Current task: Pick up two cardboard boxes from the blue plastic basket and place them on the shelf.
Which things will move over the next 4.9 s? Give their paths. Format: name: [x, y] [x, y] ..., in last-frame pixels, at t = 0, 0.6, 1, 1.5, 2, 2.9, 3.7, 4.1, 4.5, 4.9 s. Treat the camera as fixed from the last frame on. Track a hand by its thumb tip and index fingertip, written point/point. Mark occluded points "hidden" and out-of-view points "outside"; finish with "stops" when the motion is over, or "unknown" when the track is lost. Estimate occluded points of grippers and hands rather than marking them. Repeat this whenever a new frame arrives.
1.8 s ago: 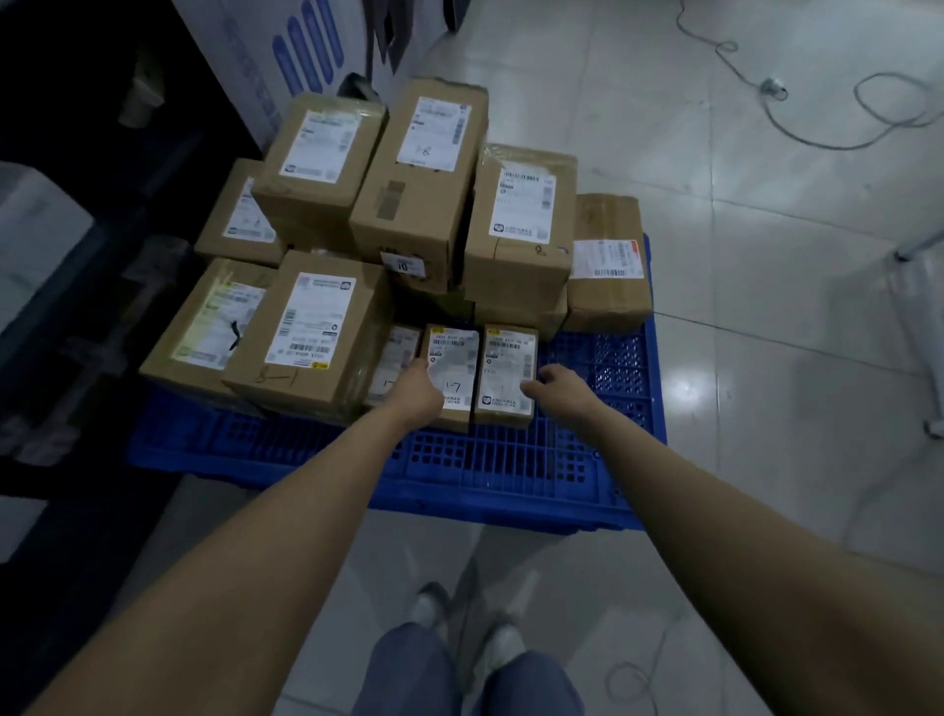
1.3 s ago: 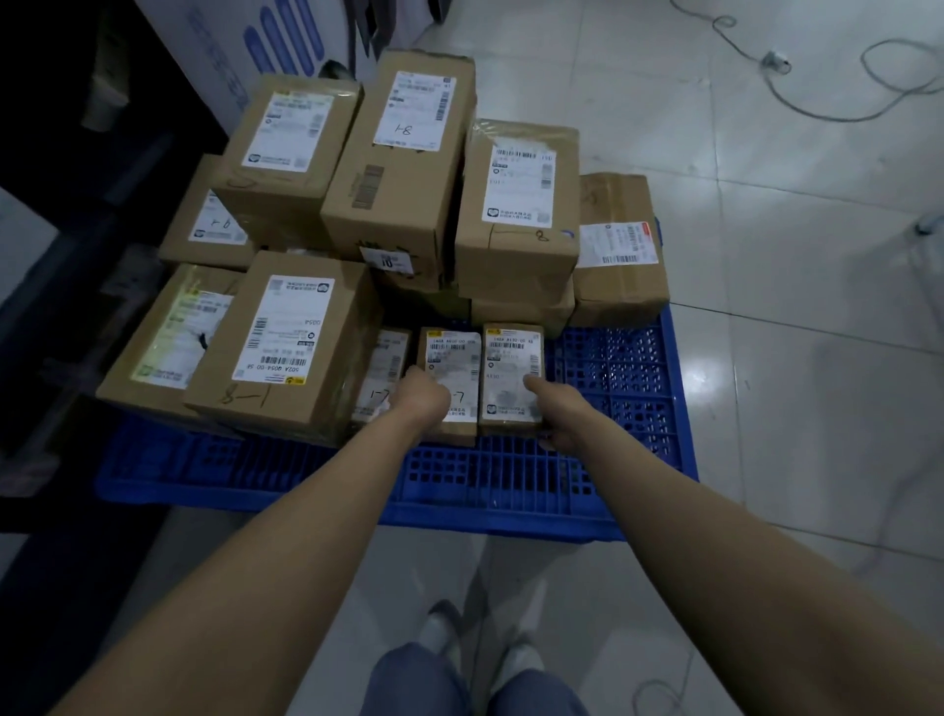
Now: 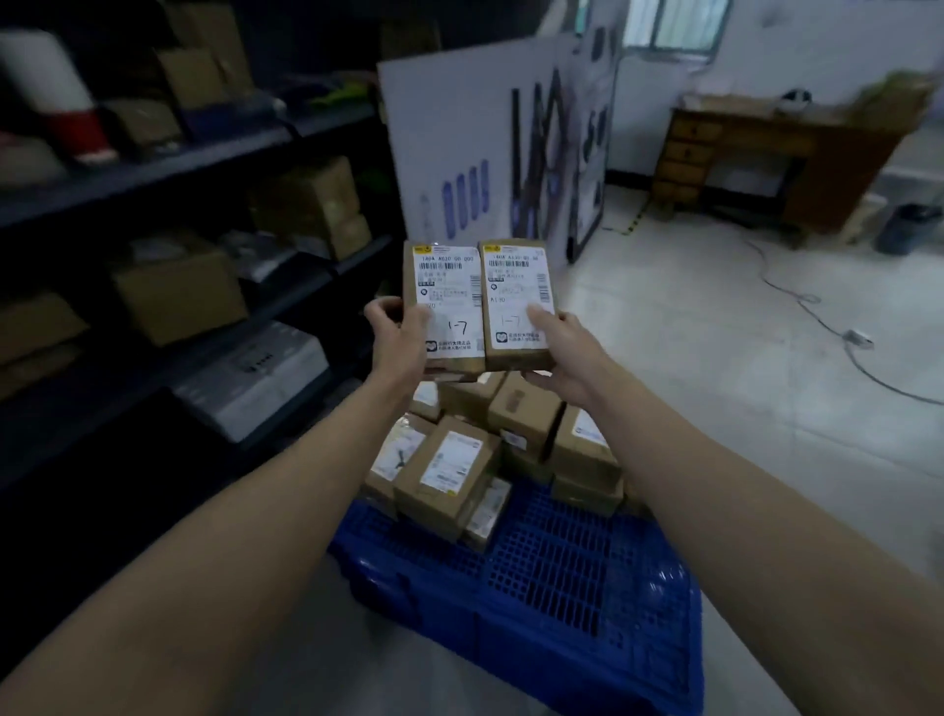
small cardboard box with white label: [445, 307] outside hidden hidden hidden hidden hidden hidden hidden hidden
small cardboard box with white label: [518, 303] outside hidden hidden hidden hidden hidden hidden hidden hidden
right hand: [526, 311]/[532, 319] outside unknown

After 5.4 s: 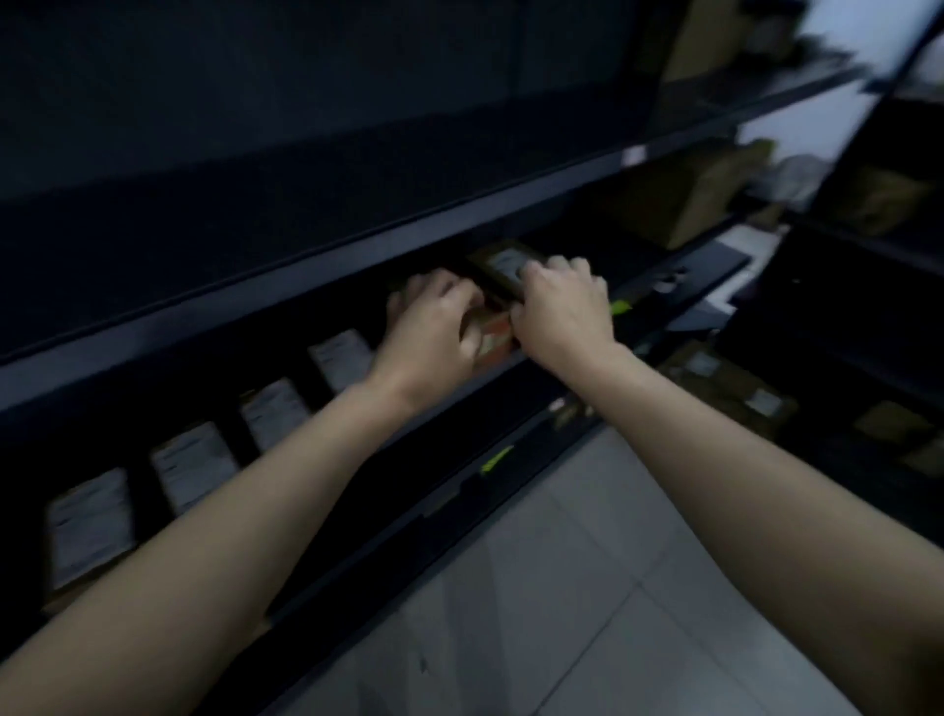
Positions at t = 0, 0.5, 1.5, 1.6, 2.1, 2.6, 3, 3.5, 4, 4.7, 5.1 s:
left hand: [472, 321]/[477, 301] outside outside outside outside outside outside outside outside outside unknown
right hand: [523, 294]/[527, 276] outside unknown

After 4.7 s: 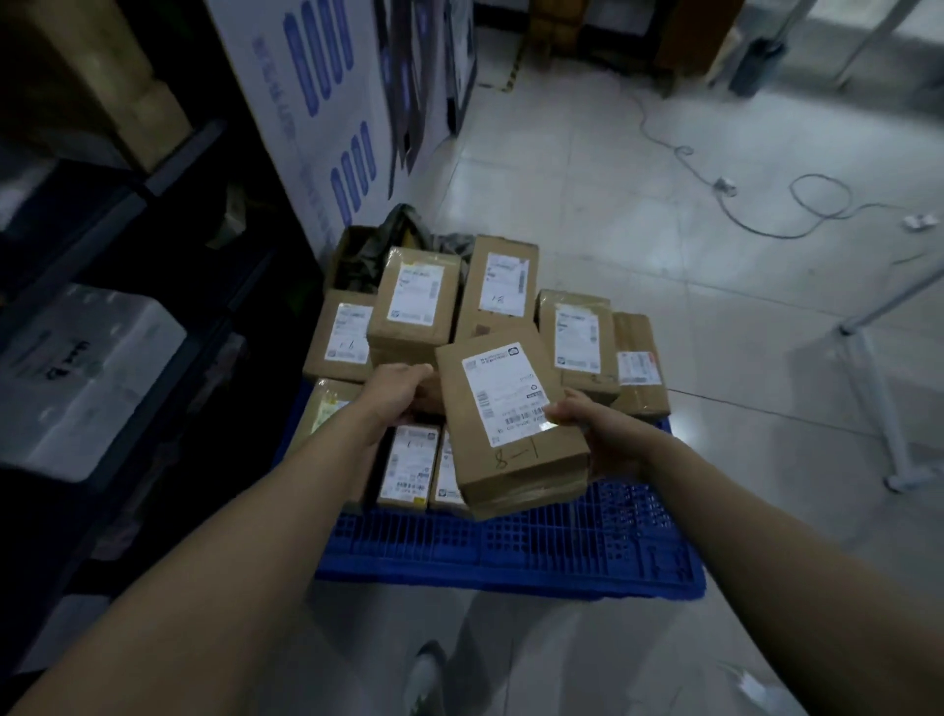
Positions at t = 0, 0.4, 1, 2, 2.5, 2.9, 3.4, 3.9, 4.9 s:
wide cardboard box marked 8-1: [512, 418] [609, 325] [637, 290] [609, 307] [609, 308] [599, 266] [326, 221] hidden hidden
long cardboard box with printed barcode: [499, 291] [499, 291] [499, 291] [504, 318] [511, 317] [497, 264] [9, 239] hidden hidden
left hand: [433, 364]/[438, 376] [488, 326]/[482, 334] [502, 335]/[480, 339] [502, 335]/[477, 349] [504, 330]/[478, 346] [490, 291]/[477, 306] outside/[21, 352] unknown
right hand: [545, 416]/[539, 397] [642, 336]/[631, 329] [669, 300]/[666, 291] [642, 322]/[626, 317] [644, 319]/[623, 318] [639, 277]/[613, 276] [401, 245]/[367, 250] unknown

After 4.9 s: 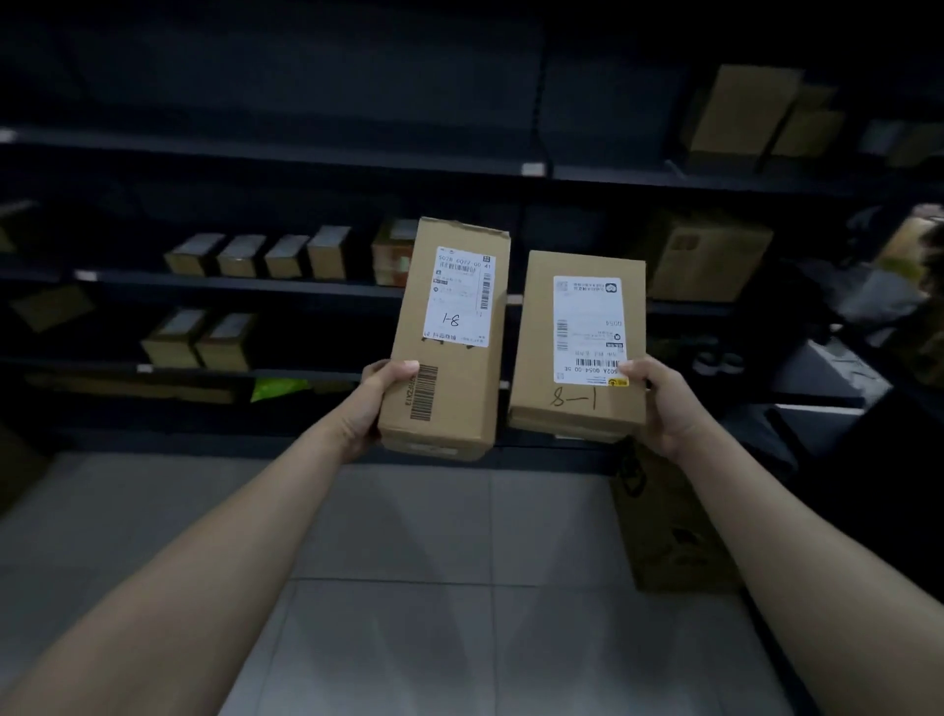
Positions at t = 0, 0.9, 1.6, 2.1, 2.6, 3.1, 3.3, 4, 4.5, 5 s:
wide cardboard box marked 8-1: [578, 344] [334, 315] [306, 338] [324, 337] [331, 344] [325, 335] [298, 309] hidden hidden hidden
long cardboard box with printed barcode: [447, 337] [237, 335] [222, 335] [265, 332] [275, 337] [274, 333] [254, 305] hidden hidden hidden
left hand: [418, 362]/[416, 367] [222, 347]/[229, 369] [212, 336]/[218, 355] [260, 323]/[266, 339] [268, 325]/[272, 339] [265, 327]/[260, 330] [265, 318]/[262, 319] [292, 193]/[321, 172] unknown
right hand: [617, 368]/[603, 356] [352, 312]/[348, 316] [315, 335]/[318, 346] [331, 332]/[336, 340] [338, 340]/[341, 344] [336, 335]/[345, 334] [310, 314]/[313, 315] [314, 205]/[347, 182] unknown

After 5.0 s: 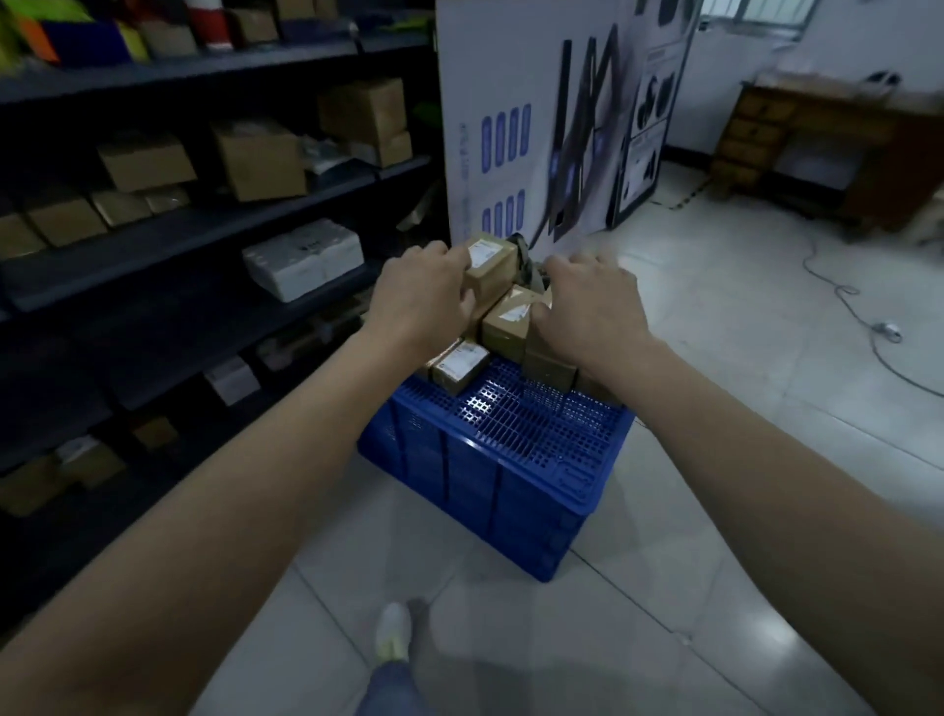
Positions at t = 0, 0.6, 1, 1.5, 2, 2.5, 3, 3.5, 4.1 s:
small cardboard box with white label: hidden [431, 337] [431, 337] [436, 347] [444, 349] [414, 250] [191, 199] outside hidden
small cardboard box with white label: [459, 365] [459, 365] [459, 365] [460, 362] [475, 359] [458, 259] [270, 202] outside hidden
left hand: [471, 281]/[462, 260] [408, 265]/[406, 262] [413, 316]/[409, 315] [429, 355]/[421, 338] [443, 341]/[427, 339] [407, 244]/[395, 247] [170, 199]/[151, 207] outside unknown
right hand: [542, 296]/[554, 271] [464, 272]/[479, 268] [466, 328]/[482, 324] [461, 355]/[484, 369] [480, 347]/[477, 359] [459, 247]/[466, 256] [263, 186]/[279, 192] outside unknown

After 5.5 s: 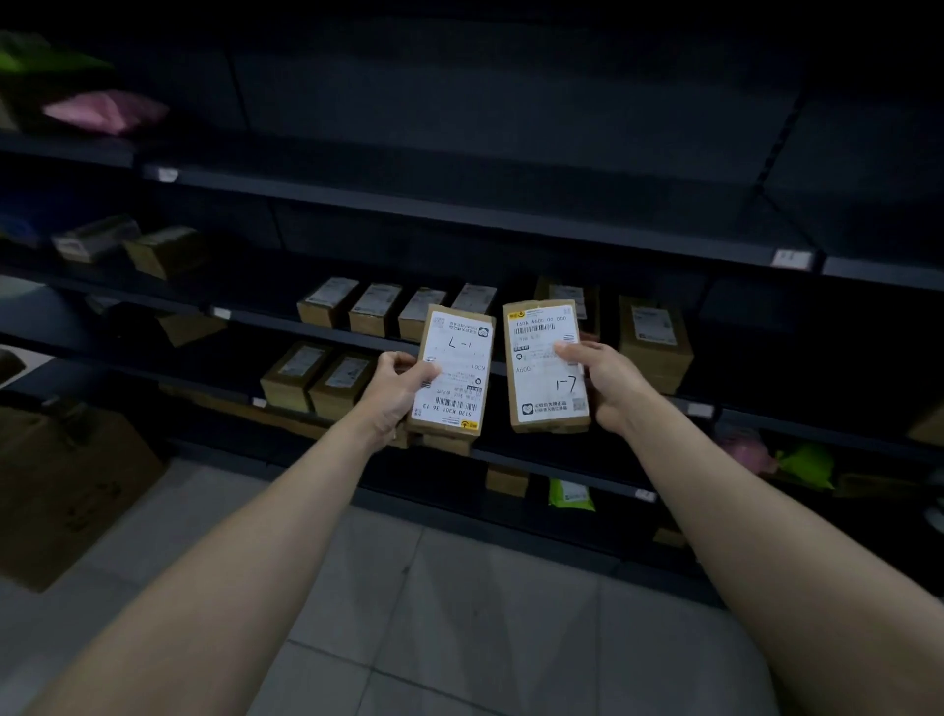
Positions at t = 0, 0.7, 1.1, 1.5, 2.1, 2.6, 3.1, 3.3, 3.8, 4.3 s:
small cardboard box with white label: [453, 372] [265, 311] [127, 273] [138, 259] [202, 247] [203, 247] [169, 219] [169, 219] hidden hidden
small cardboard box with white label: [546, 365] [349, 292] [207, 261] [209, 248] [238, 247] [240, 254] [193, 229] [193, 229] hidden hidden
left hand: [436, 364]/[416, 363] [262, 321]/[247, 327] [141, 287]/[128, 292] [160, 276]/[150, 287] [222, 271]/[221, 280] [231, 274]/[236, 280] [240, 257]/[247, 254] [255, 247]/[268, 246] [305, 251]/[328, 238] unknown
right hand: [550, 351]/[560, 348] [366, 294]/[372, 299] [243, 270]/[255, 275] [253, 261]/[265, 267] [271, 266]/[283, 278] [283, 278]/[297, 290] [274, 261]/[273, 266] [274, 254]/[297, 252] [315, 286]/[344, 263] unknown

